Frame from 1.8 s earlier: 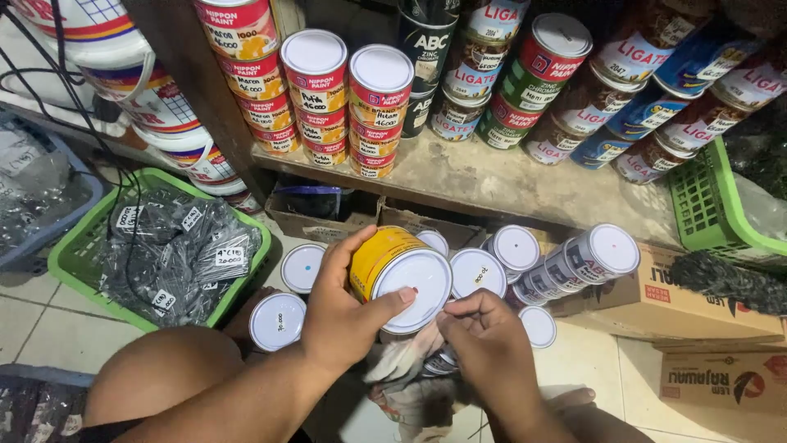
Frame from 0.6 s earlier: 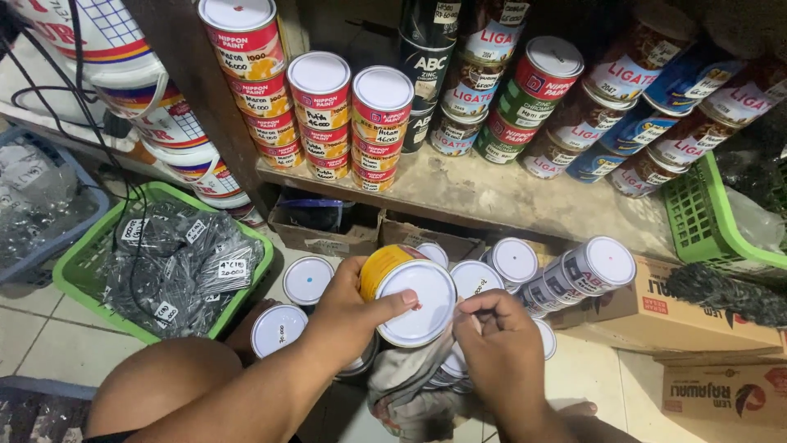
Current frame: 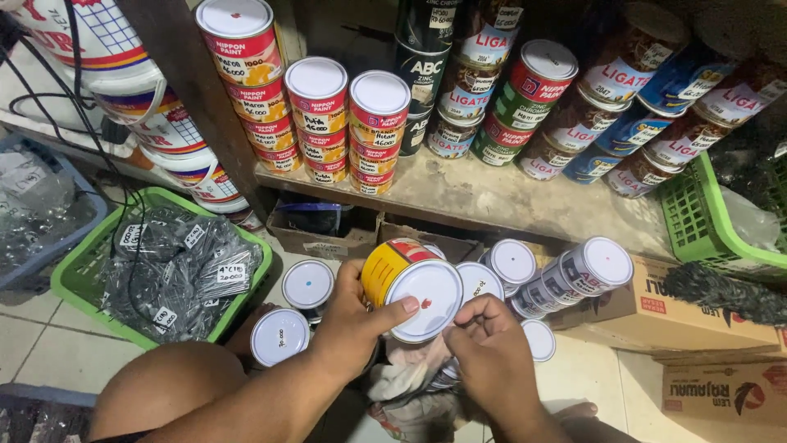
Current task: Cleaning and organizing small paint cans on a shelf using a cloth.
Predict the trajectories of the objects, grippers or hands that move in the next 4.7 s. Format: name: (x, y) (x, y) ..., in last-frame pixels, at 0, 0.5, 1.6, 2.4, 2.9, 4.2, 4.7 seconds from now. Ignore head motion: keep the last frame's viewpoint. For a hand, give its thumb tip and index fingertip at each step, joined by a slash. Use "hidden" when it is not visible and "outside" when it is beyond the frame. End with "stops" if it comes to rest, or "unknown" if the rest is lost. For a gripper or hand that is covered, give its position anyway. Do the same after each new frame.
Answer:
yellow and red paint can with white lid: (413, 290) (417, 308) (414, 292) (424, 326) (418, 365) (431, 327) (424, 366)
off-white cleaning cloth: (412, 372) (411, 385) (417, 375) (414, 390) (405, 408) (426, 396) (445, 419)
left hand: (413, 306)/(384, 268) (416, 324)/(396, 279) (415, 311)/(387, 261) (418, 349)/(405, 296) (416, 369)/(415, 327) (424, 349)/(415, 291) (422, 377)/(424, 331)
right hand: (448, 329)/(461, 322) (468, 324)/(475, 324) (466, 310)/(471, 313) (477, 317)/(484, 314) (439, 328)/(455, 342) (487, 329)/(499, 340) (450, 339)/(467, 356)

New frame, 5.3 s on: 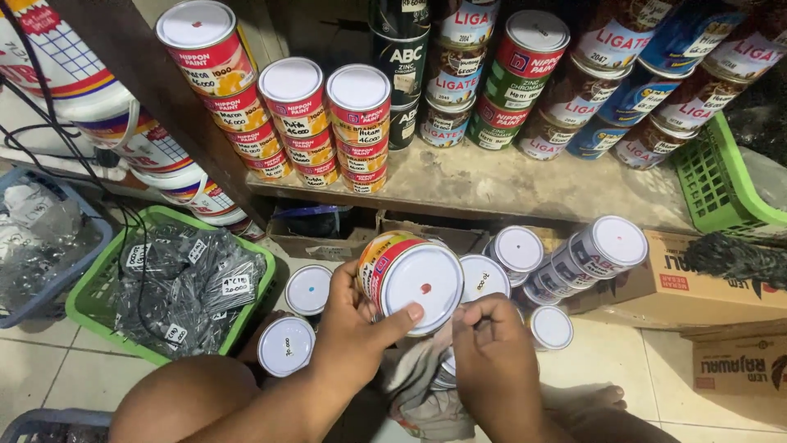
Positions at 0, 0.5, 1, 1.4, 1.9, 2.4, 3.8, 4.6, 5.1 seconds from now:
yellow and red paint can with white lid: (412, 282) (428, 307) (425, 318) (422, 317) (440, 319) (438, 327) (413, 328) (441, 345) (428, 332)
off-white cleaning cloth: (418, 379) (453, 370) (438, 392) (440, 385) (441, 394) (429, 411) (437, 382) (458, 396) (450, 394)
left hand: (414, 309)/(374, 264) (438, 356)/(398, 269) (428, 361)/(412, 291) (425, 359)/(419, 284) (436, 344)/(440, 308) (427, 364)/(452, 317) (416, 370)/(429, 288) (438, 395)/(450, 302) (435, 381)/(430, 285)
right hand: (460, 316)/(466, 324) (523, 302)/(555, 316) (469, 292)/(486, 305) (462, 293)/(476, 299) (488, 304)/(505, 331) (462, 330)/(458, 345) (445, 327)/(447, 290) (491, 316)/(487, 309) (469, 302)/(470, 295)

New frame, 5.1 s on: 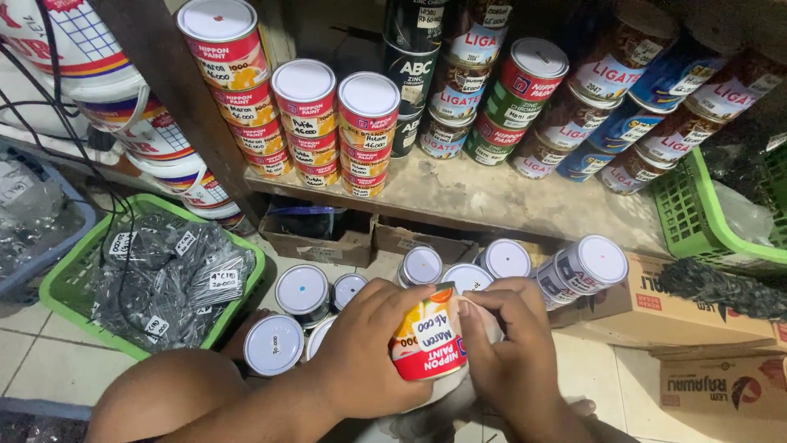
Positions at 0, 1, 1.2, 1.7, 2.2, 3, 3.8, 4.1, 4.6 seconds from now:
yellow and red paint can with white lid: (427, 332) (432, 319) (425, 322) (426, 328) (424, 319) (424, 305) (416, 301) (406, 294) (408, 317)
off-white cleaning cloth: (445, 394) (439, 391) (427, 396) (434, 403) (433, 400) (441, 382) (423, 381) (416, 370) (417, 388)
left hand: (431, 381)/(431, 288) (426, 360)/(422, 296) (425, 365)/(421, 295) (424, 371)/(424, 298) (425, 361)/(407, 283) (424, 353)/(387, 276) (394, 289)/(417, 281) (387, 281)/(414, 278) (388, 273)/(415, 288)
right hand: (468, 306)/(468, 299) (474, 295)/(471, 282) (456, 321)/(450, 308) (465, 318)/(458, 304) (474, 320)/(468, 304) (492, 310)/(481, 296) (472, 309)/(471, 297) (447, 315)/(446, 307) (442, 325)/(436, 301)

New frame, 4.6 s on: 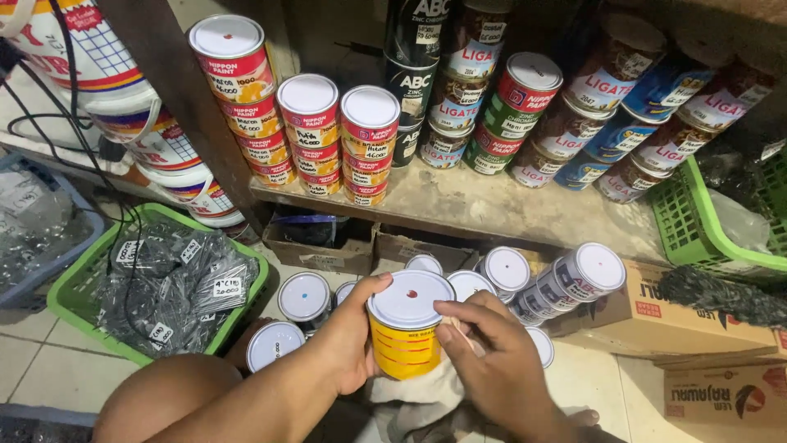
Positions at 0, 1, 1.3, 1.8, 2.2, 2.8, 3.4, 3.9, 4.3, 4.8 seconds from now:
yellow and red paint can with white lid: (408, 322) (410, 333) (412, 334) (412, 333) (411, 331) (422, 303) (414, 285) (424, 300) stops
off-white cleaning cloth: (418, 391) (425, 397) (424, 399) (427, 397) (424, 396) (413, 386) (408, 378) (426, 374) (419, 378) (422, 386)
left hand: (388, 279)/(415, 294) (386, 274)/(414, 302) (387, 274)/(416, 299) (385, 275)/(415, 303) (386, 274)/(415, 301) (400, 282)/(420, 289) (404, 291)/(420, 273) (409, 296)/(431, 287) (401, 296)/(430, 286) (413, 306)/(432, 288)
right hand: (441, 329)/(435, 306) (435, 339)/(436, 322) (436, 340)/(438, 323) (444, 339)/(440, 319) (437, 335)/(439, 318) (432, 331)/(437, 331) (448, 328)/(439, 331) (470, 305)/(472, 302) (431, 341)/(469, 288) (470, 339)/(489, 266)

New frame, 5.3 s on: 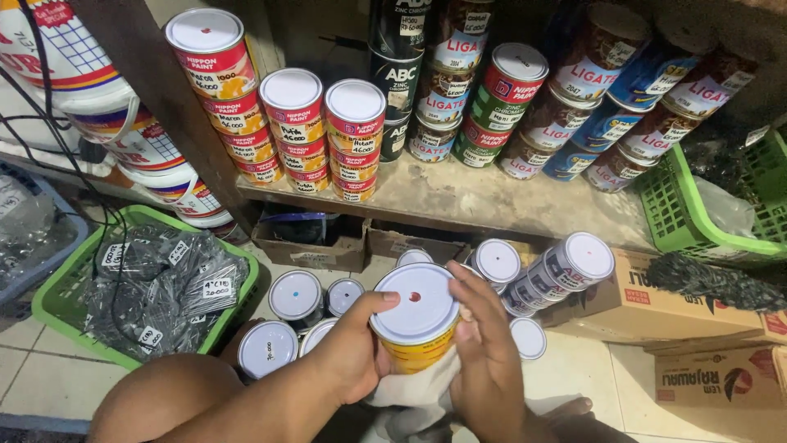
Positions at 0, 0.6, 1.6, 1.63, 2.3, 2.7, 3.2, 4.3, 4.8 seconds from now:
left hand: (393, 299)/(423, 295) (393, 291)/(425, 314) (395, 293)/(427, 312) (395, 293)/(427, 313) (391, 292)/(420, 311) stops
right hand: (463, 323)/(447, 285) (452, 333)/(441, 310) (453, 338)/(443, 313) (453, 336)/(443, 313) (446, 335)/(439, 314) stops

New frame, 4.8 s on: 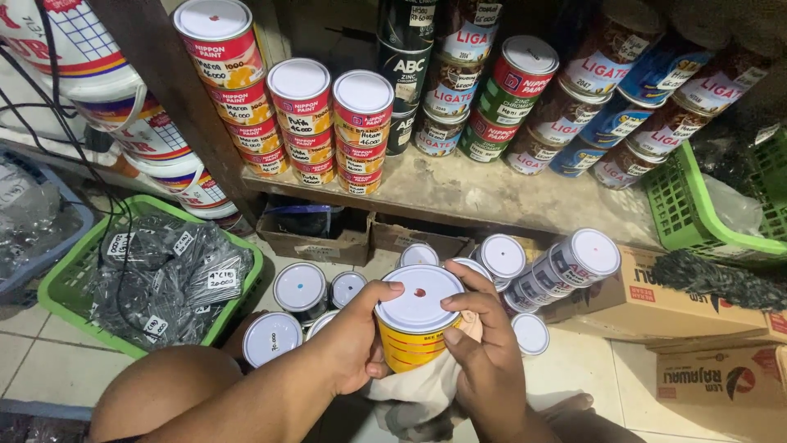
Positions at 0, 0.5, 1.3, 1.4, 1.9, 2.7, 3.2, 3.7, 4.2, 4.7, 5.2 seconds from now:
yellow and red paint can with white lid: (418, 317) (430, 314) (427, 303) (426, 309) (425, 313) (423, 311) (422, 308) (419, 305) (418, 307) (417, 297) (419, 298)
left hand: (397, 287)/(422, 310) (410, 312)/(431, 309) (404, 279)/(426, 296) (411, 286)/(432, 307) (413, 286)/(438, 307) (412, 284)/(433, 307) (414, 282)/(436, 310) (410, 279)/(418, 299) (409, 282)/(413, 300) (418, 329)/(404, 242) (420, 331)/(406, 275)
right hand: (450, 326)/(444, 308) (491, 328)/(493, 290) (435, 349)/(436, 336) (461, 317)/(467, 313) (452, 328)/(455, 323) (444, 335)/(449, 336) (454, 322)/(460, 324) (448, 319)/(451, 320) (442, 326)/(447, 332) (477, 310)/(474, 307) (467, 298)/(464, 295)

